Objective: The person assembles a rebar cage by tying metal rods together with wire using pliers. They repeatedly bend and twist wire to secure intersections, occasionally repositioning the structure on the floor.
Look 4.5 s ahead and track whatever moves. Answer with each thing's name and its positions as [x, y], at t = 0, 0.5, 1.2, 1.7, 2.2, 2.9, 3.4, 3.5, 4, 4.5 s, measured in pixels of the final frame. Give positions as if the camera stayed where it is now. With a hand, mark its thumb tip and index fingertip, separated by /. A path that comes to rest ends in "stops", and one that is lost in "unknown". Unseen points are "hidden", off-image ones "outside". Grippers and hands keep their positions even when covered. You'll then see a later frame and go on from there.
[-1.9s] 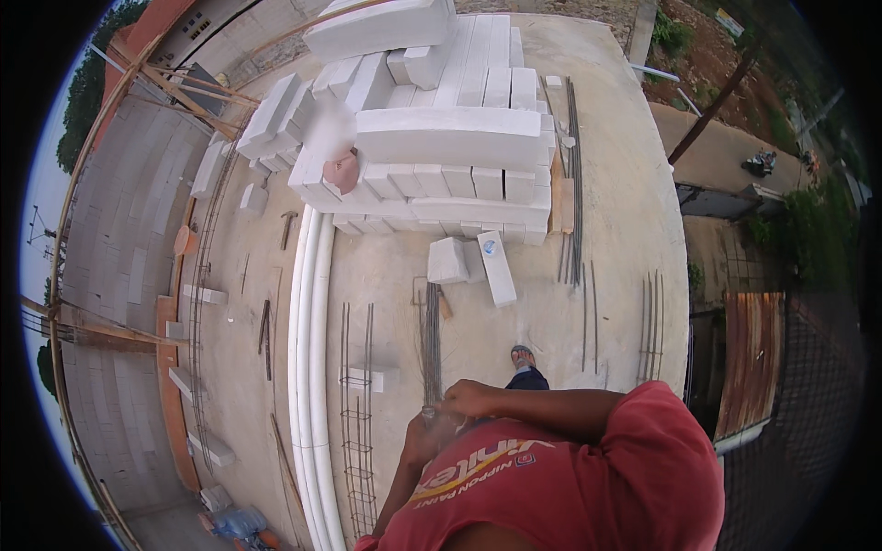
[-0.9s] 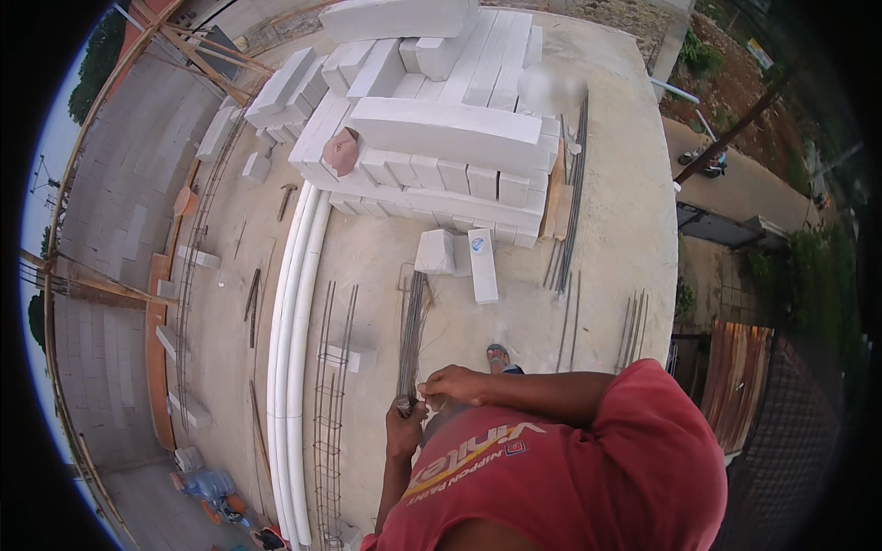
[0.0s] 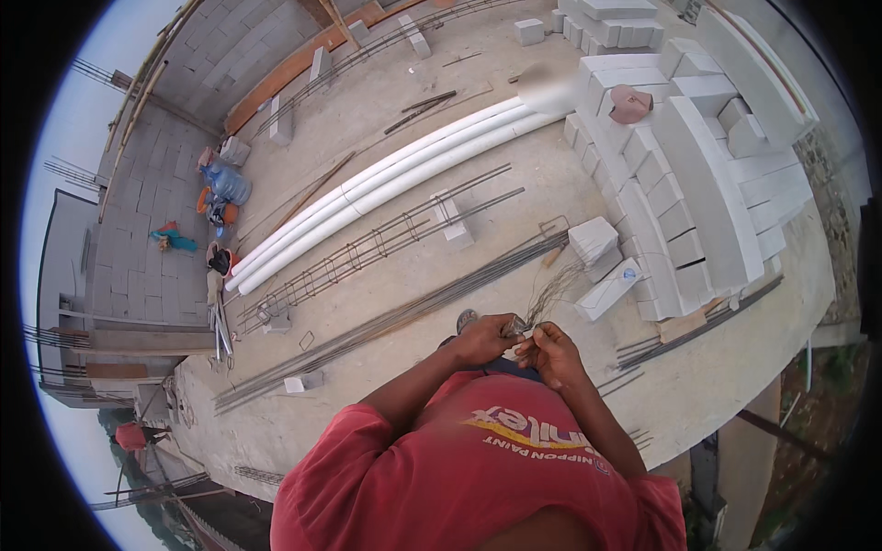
metal tying pliers: [514, 328] [439, 324] [338, 320] [323, 320] [324, 322] [334, 304] [346, 300] [347, 304] [361, 299] [348, 320]
bundle of thin tie wire: [543, 299] [452, 300] [335, 284] [332, 303] [328, 296] [345, 285] [344, 265] [342, 269] [353, 277] [350, 291]
left hand: [520, 338]/[514, 336] [447, 330]/[446, 327] [342, 327]/[343, 318] [326, 326]/[332, 329] [331, 321]/[338, 328] [342, 305]/[344, 310] [355, 299]/[360, 297] [358, 300]/[364, 299] [368, 301]/[369, 302] [354, 315]/[356, 318]
right hand: [536, 331]/[531, 335] [471, 332]/[470, 333] [346, 300]/[356, 295] [340, 286]/[338, 285] [341, 280]/[339, 278] [380, 251]/[380, 245] [356, 277]/[365, 283] [356, 277]/[365, 284] [367, 235]/[367, 239] [348, 230]/[351, 244]

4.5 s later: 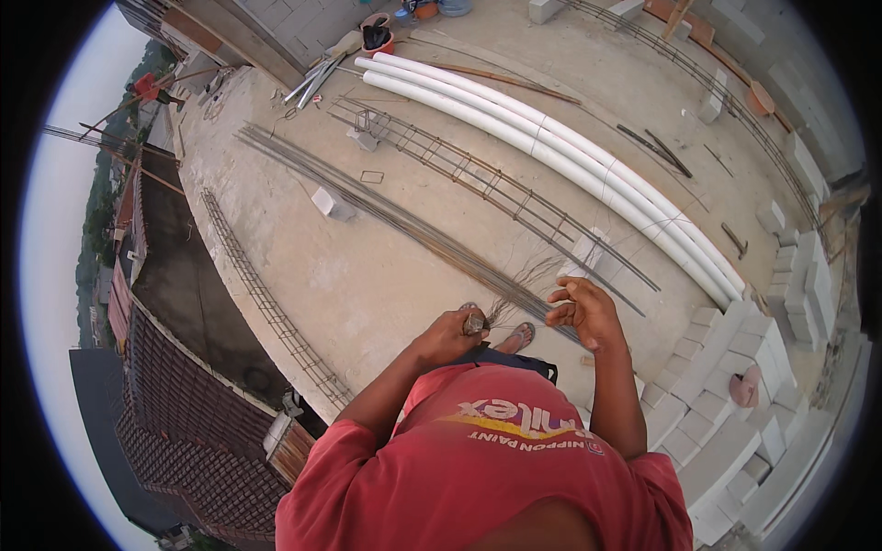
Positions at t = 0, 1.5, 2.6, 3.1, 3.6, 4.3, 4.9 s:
metal tying pliers: [473, 324] [458, 315] [454, 321] [435, 305] [377, 289] [335, 244] [323, 211]
bundle of thin tie wire: [504, 304] [471, 307] [462, 320] [446, 300] [411, 274] [365, 209] [370, 199]
single strand of tie wire: hidden hidden [640, 300] [643, 314] [619, 309] [593, 305] [579, 303]
left hand: [485, 332]/[480, 329] [468, 327]/[462, 326] [469, 340]/[462, 341] [454, 322]/[448, 323] [398, 306]/[392, 305] [356, 239]/[353, 244] [333, 199]/[334, 202]
right hand: [579, 285]/[557, 280] [558, 335]/[561, 331] [677, 283]/[674, 295] [674, 302]/[672, 302] [718, 315]/[718, 315] [697, 374]/[688, 380] [588, 342]/[581, 354]

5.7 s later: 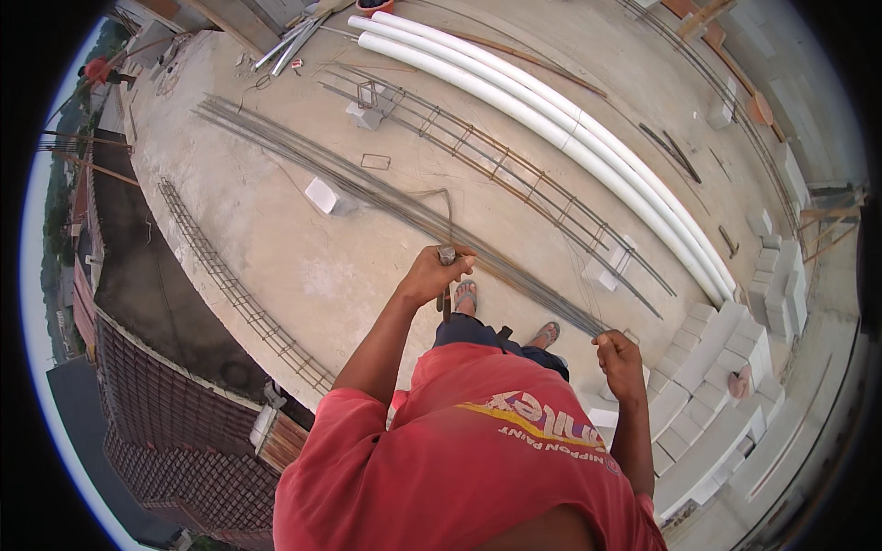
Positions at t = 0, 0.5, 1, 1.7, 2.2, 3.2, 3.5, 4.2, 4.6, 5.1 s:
metal tying pliers: [446, 263] [461, 243] [453, 259] [541, 310] [442, 282] [268, 355] [351, 346] [384, 324] [383, 288] [453, 275]
single strand of tie wire: [537, 295] [507, 274] [528, 286] hidden hidden hidden [631, 361] hidden hidden hidden
left hand: [470, 259]/[471, 255] [469, 210]/[470, 207] [474, 231]/[473, 230] [562, 278]/[555, 281] [412, 231]/[414, 241] [281, 325]/[279, 322] [366, 332]/[363, 338] [395, 309]/[391, 312] [389, 276]/[386, 277] [460, 265]/[448, 266]
right hand: [600, 339]/[594, 348] [563, 364]/[561, 367] [601, 370]/[600, 370] [637, 383]/[634, 381] [657, 385]/[655, 384] [654, 380]/[650, 380] [653, 349]/[648, 354] [621, 198]/[611, 202] [519, 199]/[513, 200] [516, 222]/[512, 226]

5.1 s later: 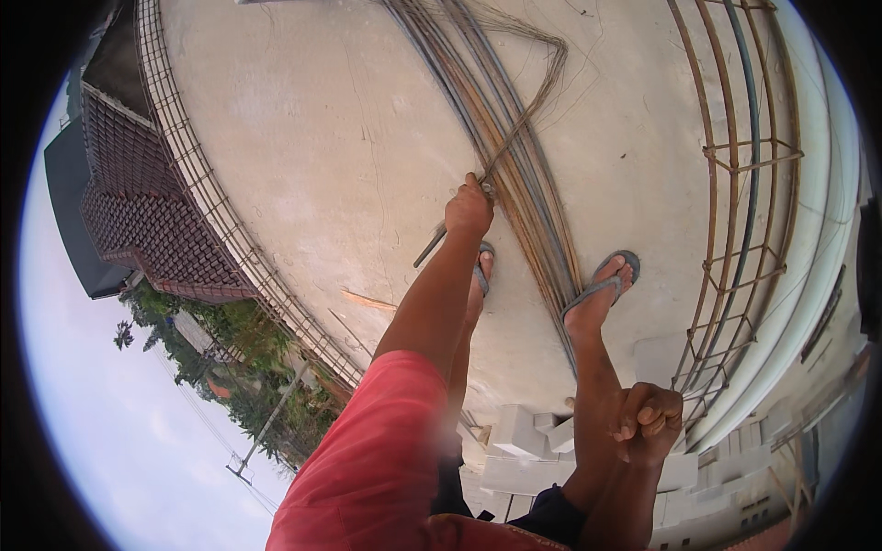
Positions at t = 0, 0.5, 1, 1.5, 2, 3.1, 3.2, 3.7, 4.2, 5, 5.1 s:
metal tying pliers: [466, 209] [380, 243] [370, 308] [362, 358] [350, 470] hidden hidden hidden hidden [803, 109] [804, 108]
bundle of thin tie wire: [554, 69] [418, 87] [442, 186] [412, 191] [412, 191] [412, 191] [412, 191] [412, 191] [412, 191] hidden hidden
single strand of tie wire: hidden [696, 288] [650, 328] [649, 344] hidden hidden hidden hidden hidden hidden hidden
small white concrete block: outside outside outside outside outside outside outside outside outside [449, 164] [446, 163]
left hand: [491, 199]/[468, 184] [387, 235]/[382, 238] [375, 302]/[369, 300] [369, 374]/[367, 354] outside unknown
right hand: [654, 428]/[641, 417] [642, 397]/[623, 391] [592, 383]/[578, 379] [589, 437]/[577, 417] unknown

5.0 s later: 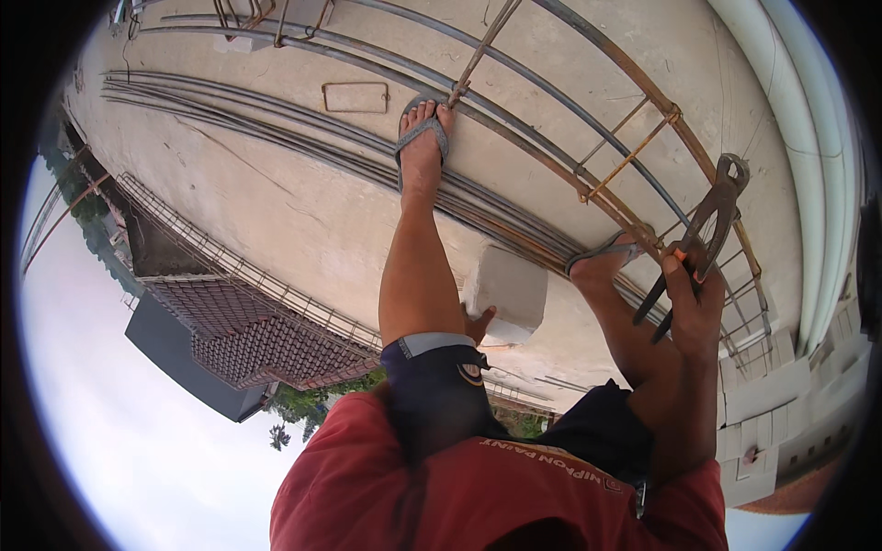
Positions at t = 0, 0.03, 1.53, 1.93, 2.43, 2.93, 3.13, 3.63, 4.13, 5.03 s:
metal tying pliers: [707, 227] [713, 226] [585, 122] stops
single strand of tie wire: hidden hidden [724, 242] [799, 129] [723, 220] outside outside outside [740, 527] [754, 457]
left hand: [448, 121]/[437, 101] [449, 120]/[438, 102] [783, 193]/[733, 136] unknown
right hand: [672, 259]/[671, 254] [670, 260]/[671, 253] [718, 309]/[711, 280] [607, 290]/[596, 268] [558, 247]/[557, 236] [693, 540]/[748, 516] unknown

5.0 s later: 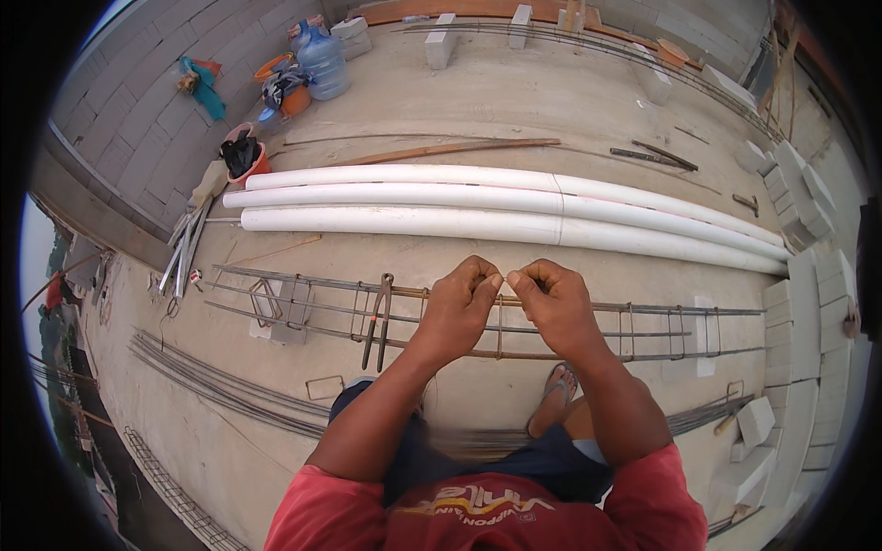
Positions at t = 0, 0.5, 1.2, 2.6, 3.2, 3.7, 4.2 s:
single strand of tie wire: [504, 281] [510, 279] [503, 285] [536, 341] [551, 348] [523, 370] [551, 365]
left hand: [499, 278]/[494, 282] [497, 277]/[503, 287] [494, 280]/[495, 289] [522, 343]/[511, 350] [515, 344]/[510, 354] [513, 352]/[498, 357] [542, 366]/[532, 373]
right hand: [510, 288]/[512, 285] [518, 283]/[518, 271] [515, 281]/[510, 289] [564, 362]/[560, 355] [598, 368]/[600, 361] [547, 417]/[548, 413] [580, 369]/[570, 354]

